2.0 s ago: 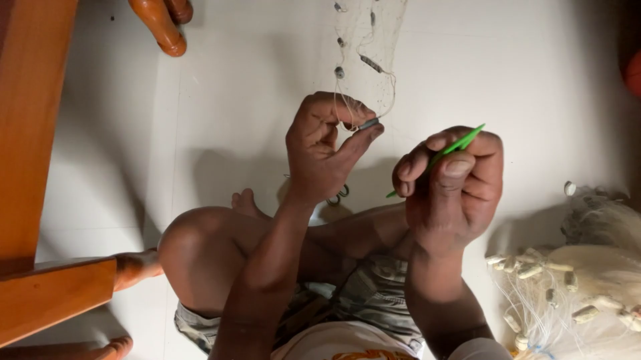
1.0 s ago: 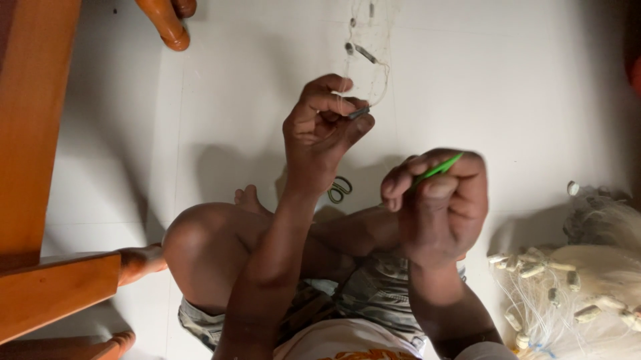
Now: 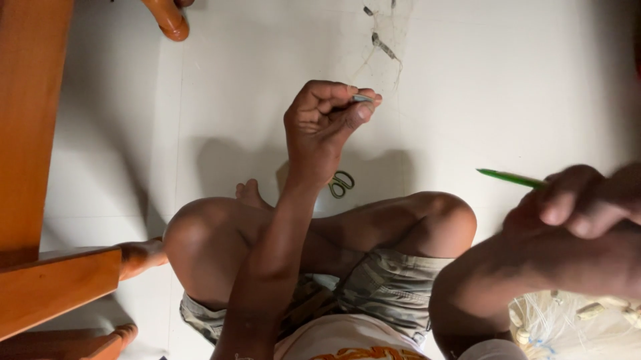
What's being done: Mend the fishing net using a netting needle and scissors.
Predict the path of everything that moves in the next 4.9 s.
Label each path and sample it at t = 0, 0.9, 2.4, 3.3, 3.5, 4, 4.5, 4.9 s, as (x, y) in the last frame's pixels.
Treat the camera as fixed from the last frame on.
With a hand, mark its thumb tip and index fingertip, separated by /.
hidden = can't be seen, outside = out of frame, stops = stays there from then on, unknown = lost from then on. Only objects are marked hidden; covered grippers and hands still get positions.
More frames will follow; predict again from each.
green netting needle: (531, 182) (382, 300) (374, 306) (401, 305) (546, 184) (467, 95) (438, 99) (469, 96)
fishing net edge with lead sinkers: (379, 50) (383, 55) (393, 62) (397, 50) (392, 44) (388, 48) (399, 41) (447, 36)
left hand: (367, 108)/(353, 97) (369, 109)/(355, 100) (375, 118)/(363, 107) (375, 106)/(380, 102) (368, 103)/(369, 96) (368, 108)/(368, 101) (382, 111)/(381, 103) (426, 100)/(422, 94)
right hand: (513, 210)/(578, 248) (354, 296)/(335, 284) (345, 301)/(324, 291) (364, 285)/(349, 267) (483, 137)/(478, 163) (418, 90)/(420, 73) (425, 89)/(426, 84) (458, 108)/(477, 78)

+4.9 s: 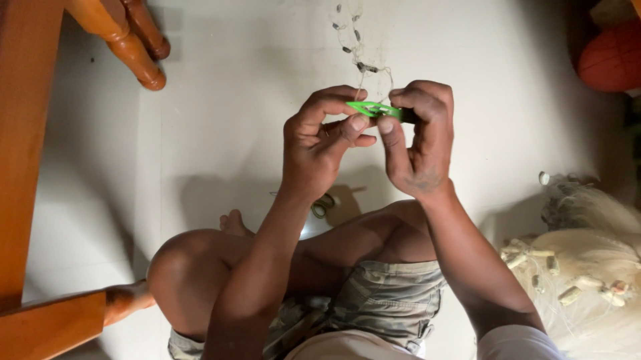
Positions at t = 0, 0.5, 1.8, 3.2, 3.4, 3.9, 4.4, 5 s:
green netting needle: (391, 111) (547, 194) (488, 337) (506, 151) (490, 129) (436, 137) (433, 142) (437, 143)
fishing net edge with lead sinkers: (367, 67) (381, 59) (402, 95) (456, 93) (450, 74) (398, 88) (400, 90) (403, 91)
left hand: (361, 118)/(357, 114) (380, 104)/(383, 104) (402, 138)/(402, 133) (447, 119)/(449, 109) (422, 116)/(418, 108) (390, 129)/(381, 117) (380, 129)/(381, 119) (392, 133)/(390, 120)
right hand: (384, 122)/(394, 97) (521, 176)/(508, 145) (438, 307)/(431, 299) (485, 138)/(473, 140) (463, 120)/(457, 122) (413, 134)/(412, 129) (409, 137)/(406, 132) (414, 136)/(411, 133)

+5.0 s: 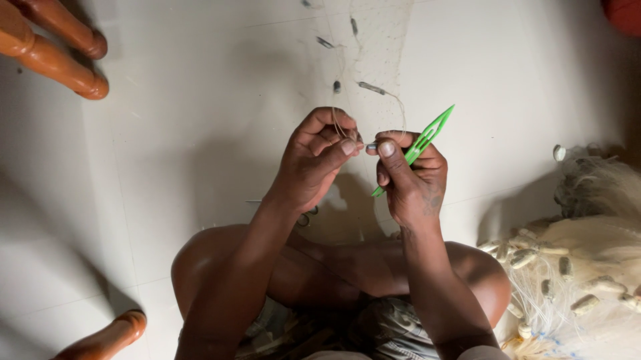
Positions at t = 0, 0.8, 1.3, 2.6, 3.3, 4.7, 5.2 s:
green netting needle: (415, 149) (413, 123) (428, 94) (365, 180) (361, 228) (384, 159) (383, 168)
fishing net edge with lead sinkers: (365, 85) (334, 60) (329, 74) (329, 76) (309, 78) (329, 89) (329, 95)
left hand: (353, 145)/(351, 125) (325, 138)/(329, 128) (332, 137)/(332, 133) (374, 155)/(368, 147) (308, 130)/(311, 113) (322, 157)/(326, 146) (329, 173)/(326, 163)
right hand: (384, 142)/(381, 137) (418, 123)/(390, 108) (357, 109)/(372, 101) (347, 236)/(345, 232) (339, 233)/(333, 217) (363, 157)/(361, 158) (358, 161)/(357, 164)

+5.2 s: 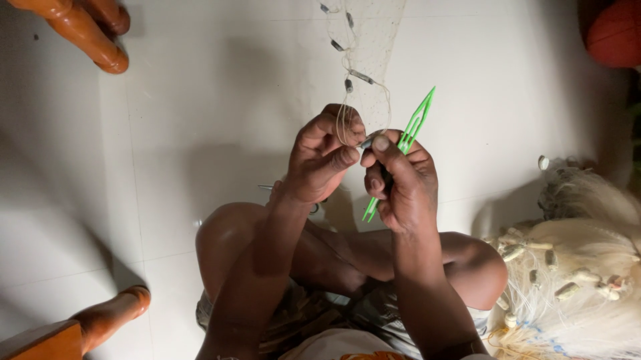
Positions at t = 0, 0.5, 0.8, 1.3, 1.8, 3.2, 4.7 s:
green netting needle: (403, 148) (443, 121) (461, 108) (472, 106) (422, 122) (385, 228) (353, 215)
fishing net edge with lead sinkers: (361, 77) (332, 60) (352, 68) (362, 70) (359, 71) (363, 77) (379, 91)
left hand: (353, 150)/(351, 141) (329, 127)/(333, 119) (342, 130)/(348, 124) (347, 130)/(352, 125) (349, 130)/(351, 123) (354, 123)/(353, 120) (367, 138)/(368, 134)
right hand: (381, 140)/(378, 144) (415, 118)/(416, 96) (404, 113)/(411, 98) (405, 109)/(418, 103) (399, 118)/(402, 116) (369, 225)/(362, 220) (348, 216)/(342, 209)

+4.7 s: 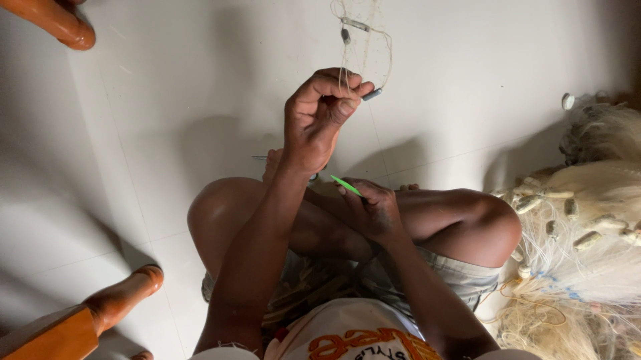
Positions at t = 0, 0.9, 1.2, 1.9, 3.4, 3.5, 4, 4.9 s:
green netting needle: (350, 188) (373, 269) (384, 249) (377, 274) (355, 100) (362, 97) (379, 110) (372, 128)
fishing net edge with lead sinkers: (361, 42) (313, 23) (290, 21) (246, 40) (286, 41) (290, 38) (318, 33) (289, 21)
left hand: (351, 103)/(353, 98) (320, 102)/(309, 100) (291, 93)/(284, 88) (243, 108)/(240, 112) (273, 99)/(282, 101) (279, 94)/(286, 97) (329, 98)/(326, 91) (300, 97)/(296, 87)
right hand: (344, 189)/(337, 182) (344, 251)/(335, 246) (354, 242)/(344, 237) (357, 262)/(356, 229) (345, 82)/(344, 93) (354, 80)/(353, 90) (347, 145)/(353, 77) (349, 140)/(346, 117)

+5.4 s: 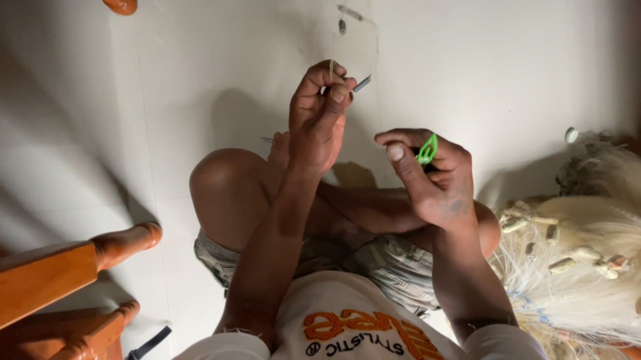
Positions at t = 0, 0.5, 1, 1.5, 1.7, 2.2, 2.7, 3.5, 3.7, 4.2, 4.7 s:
green netting needle: (427, 153) (388, 185) (436, 210) (406, 204) (390, 197) (489, 54) (440, 98) (411, 167) (398, 179) (392, 211) (441, 117)
fishing net edge with lead sinkers: (353, 36) (361, 53) (363, 62) (379, 52) (386, 50) (382, 45) (416, 40) (383, 43) (375, 41) (369, 40) (364, 12)
left hand: (343, 91)/(341, 83) (345, 97)/(342, 93) (347, 97)/(343, 95) (372, 117)/(364, 102) (363, 106)/(362, 97) (356, 93)/(355, 97) (390, 106)/(390, 108) (360, 87)/(360, 92) (354, 86)/(354, 92) (369, 88)/(343, 96) (346, 88)/(341, 67)
right hand: (391, 146)/(381, 140) (364, 179)/(356, 170) (399, 196)/(386, 184) (375, 205)/(366, 193) (404, 198)/(375, 157) (402, 77)/(419, 66) (381, 130)/(383, 110) (390, 167)/(386, 148) (379, 177)/(371, 166) (369, 198)/(362, 195) (437, 119)/(424, 95)

